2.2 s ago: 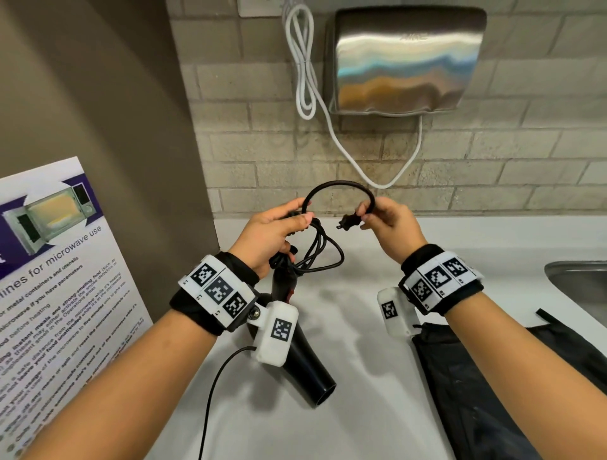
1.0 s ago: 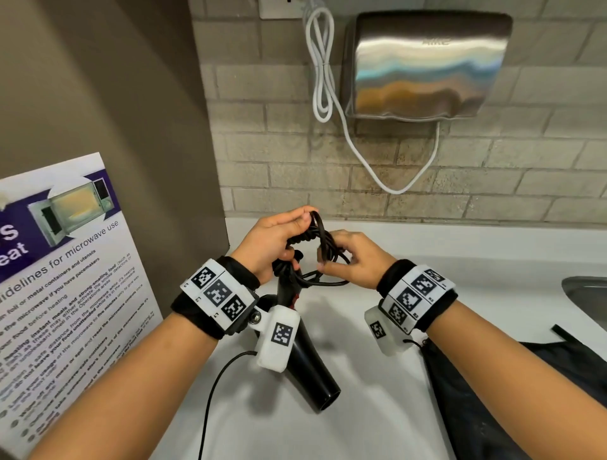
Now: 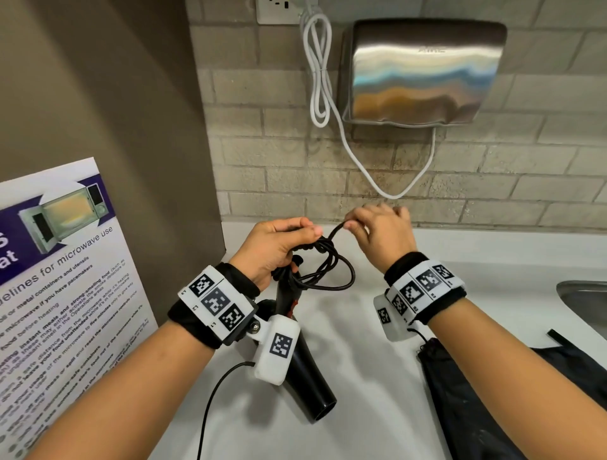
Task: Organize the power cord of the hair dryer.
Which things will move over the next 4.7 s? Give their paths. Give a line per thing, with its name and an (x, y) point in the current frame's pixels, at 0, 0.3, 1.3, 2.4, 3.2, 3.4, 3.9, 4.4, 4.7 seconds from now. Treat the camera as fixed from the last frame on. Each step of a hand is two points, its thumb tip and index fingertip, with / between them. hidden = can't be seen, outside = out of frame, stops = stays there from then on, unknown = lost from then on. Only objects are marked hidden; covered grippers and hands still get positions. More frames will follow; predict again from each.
left hand: (321, 230)/(317, 231) (326, 234)/(326, 215) (312, 219)/(313, 205) (326, 234)/(327, 223) (316, 224)/(318, 217) (319, 229)/(320, 219) (333, 233)/(336, 227) (317, 223)/(320, 221) (312, 221)/(319, 212)
right hand: (342, 218)/(344, 221) (352, 189)/(354, 193) (347, 228)/(342, 226) (310, 253)/(311, 238) (322, 234)/(320, 238) (328, 222)/(332, 224) (329, 204)/(336, 205) (337, 221)/(333, 218) (331, 241)/(316, 228)

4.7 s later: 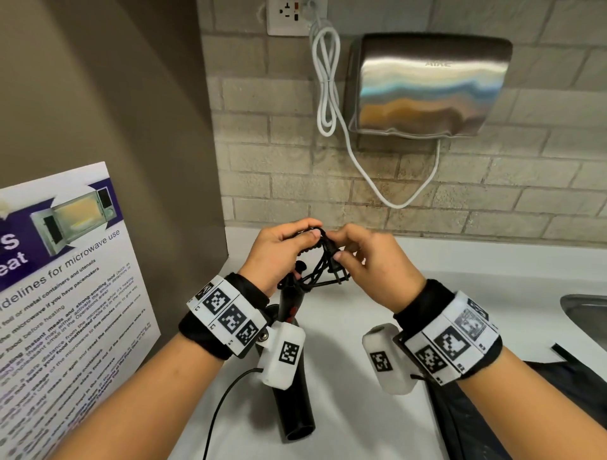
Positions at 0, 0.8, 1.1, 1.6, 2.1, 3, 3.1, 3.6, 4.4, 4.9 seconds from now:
black hair dryer with cord: (289, 340) (284, 338) (283, 337) (282, 338) (286, 338) (288, 339) (290, 339) (287, 340) (284, 347) (319, 321)
left hand: (318, 229)/(325, 221) (316, 232)/(316, 222) (313, 233)/(311, 222) (322, 244)/(320, 224) (328, 262)/(325, 233) (323, 262)/(314, 221) (323, 252)/(318, 234) (318, 247)/(330, 260) (299, 240)/(320, 245) (302, 280)/(321, 281)
right hand: (336, 249)/(322, 236) (319, 255)/(310, 236) (315, 252)/(309, 241) (314, 264)/(320, 252) (321, 243)/(329, 251) (320, 258)/(321, 229) (321, 260)/(322, 228) (316, 258)/(332, 221) (290, 307)/(292, 282) (322, 312)/(327, 297)

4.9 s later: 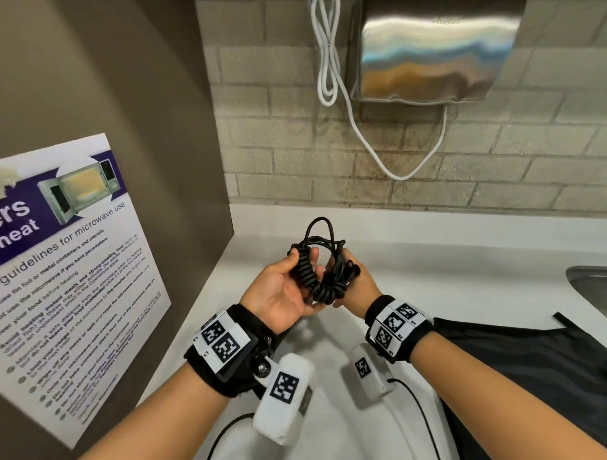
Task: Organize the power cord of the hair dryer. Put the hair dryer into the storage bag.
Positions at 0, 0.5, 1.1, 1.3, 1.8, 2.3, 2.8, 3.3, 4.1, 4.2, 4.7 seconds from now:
black hair dryer with cord: (321, 289) (327, 309) (342, 315) (344, 305) (335, 293) (337, 295) (398, 304) stops
black fabric storage bag: (531, 384) (531, 384) (531, 384) (531, 384) (531, 384) (531, 384) (531, 384) (525, 420) (430, 363) (423, 360) (438, 339)
left hand: (303, 249)/(321, 249) (284, 333)/(297, 337) (280, 347)/(288, 362) (281, 329)/(283, 351) (251, 342)/(263, 349) (263, 339)/(257, 344) (352, 320)/(344, 309) (451, 351)/(427, 336) (371, 282)/(389, 270) (375, 282)/(385, 275) (377, 312)/(390, 318)
right hand: (323, 281)/(328, 267) (337, 359)/(311, 336) (307, 375)/(294, 354) (311, 373)/(296, 345) (308, 365)/(293, 341) (307, 366)/(291, 340) (401, 337)/(397, 319) (533, 393)/(519, 335) (482, 356)/(486, 342) (480, 349)/(491, 349) (499, 294)/(502, 297)

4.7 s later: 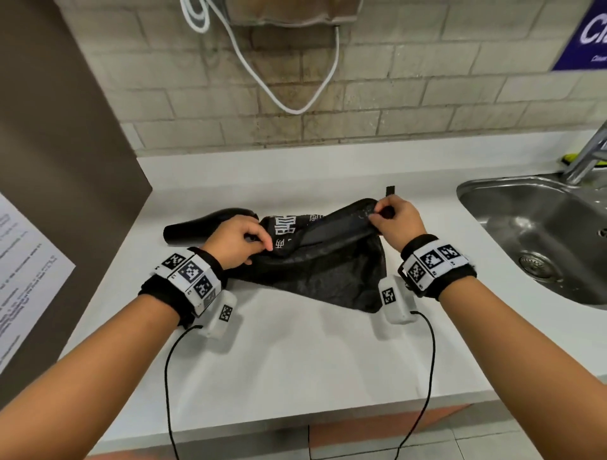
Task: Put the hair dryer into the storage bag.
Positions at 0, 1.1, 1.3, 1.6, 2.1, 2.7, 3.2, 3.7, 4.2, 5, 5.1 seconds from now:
black hair dryer with cord: (207, 228) (207, 228) (207, 228) (207, 228) (207, 228) (207, 228) (207, 228) (207, 228) (188, 248) (185, 236) (192, 232)
black fabric storage bag: (318, 256) (327, 222) (327, 242) (313, 236) (320, 275) (315, 273) (301, 282) (283, 267) (106, 261) (102, 283) (106, 279)
left hand: (268, 242)/(274, 245) (278, 226)/(272, 185) (285, 275)/(314, 238) (255, 243)/(268, 231) (270, 301)/(282, 266) (262, 294)/(264, 256) (260, 304)/(261, 260) (247, 271)/(242, 246) (97, 274)/(60, 253) (126, 304)/(80, 281) (128, 304)/(79, 278)
right hand: (370, 211)/(371, 214) (365, 230)/(375, 219) (371, 213)/(383, 202) (380, 234)/(360, 236) (363, 276)/(361, 249) (368, 261)/(359, 240) (352, 269)/(338, 246) (336, 247)/(319, 222) (247, 231)/(236, 215) (188, 286)/(214, 262) (197, 281)/(223, 258)

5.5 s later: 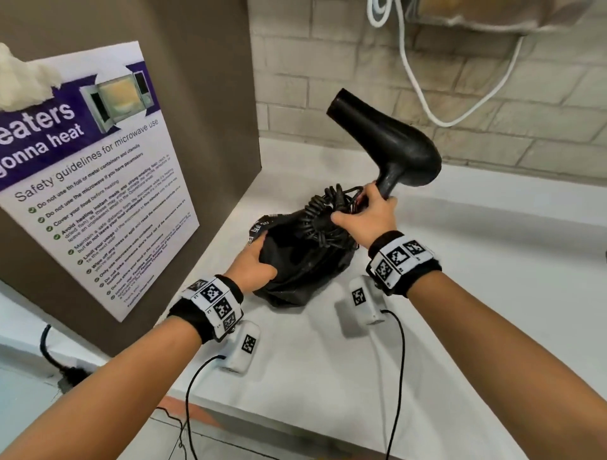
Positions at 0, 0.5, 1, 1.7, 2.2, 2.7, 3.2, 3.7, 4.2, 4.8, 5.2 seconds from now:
black hair dryer with cord: (391, 156) (355, 183) (352, 186) (358, 190) (362, 190) (374, 184) (375, 194) (376, 207) (321, 189) hidden hidden
black fabric storage bag: (302, 258) (327, 266) (319, 252) (329, 249) (358, 232) (372, 226) (368, 224) (353, 220) (357, 224) (354, 224) (352, 229)
left hand: (270, 271)/(266, 230) (293, 251)/(302, 223) (266, 218)/(290, 203) (280, 197)/(297, 178) (320, 158)/(323, 155) (360, 195)/(374, 166) (363, 221)/(370, 160) (326, 210)/(324, 159) (317, 229)/(316, 175) (298, 182)/(309, 171) (295, 180)/(304, 170)
right hand: (333, 215)/(353, 206) (354, 266)/(354, 241) (352, 263)/(354, 241) (371, 242)/(377, 209) (376, 238)/(375, 198) (382, 243)/(377, 205) (375, 236)/(371, 206) (422, 230)/(416, 226) (441, 193)/(437, 183) (452, 187)/(447, 187) (409, 208)/(406, 181)

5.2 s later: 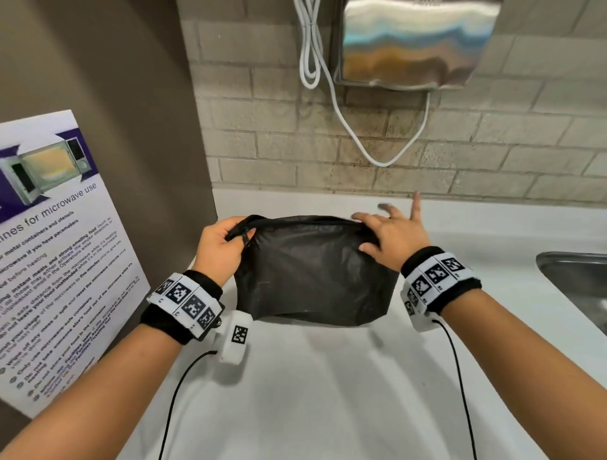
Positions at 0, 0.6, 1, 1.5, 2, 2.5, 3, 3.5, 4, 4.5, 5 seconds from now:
black fabric storage bag: (315, 270) (295, 273) (293, 279) (292, 282) (290, 285) (303, 281) (303, 281) (298, 265) (281, 277) (269, 278) (262, 283)
left hand: (252, 229)/(260, 218) (247, 226)/(251, 222) (256, 242)/(265, 229) (253, 249)/(248, 249) (248, 240)/(257, 228) (231, 235)/(240, 232) (247, 275)/(260, 270) (227, 249)/(232, 218) (205, 236)/(211, 221) (225, 241)/(209, 221) (231, 248)/(215, 221)
right hand: (365, 243)/(359, 218) (307, 221)/(301, 211) (247, 244)/(262, 234) (261, 249)/(271, 254) (268, 227)/(279, 229) (398, 231)/(401, 236) (389, 233)/(385, 230) (376, 207)/(374, 208) (374, 225)/(352, 235) (333, 240)/(318, 234) (322, 245)/(314, 242)

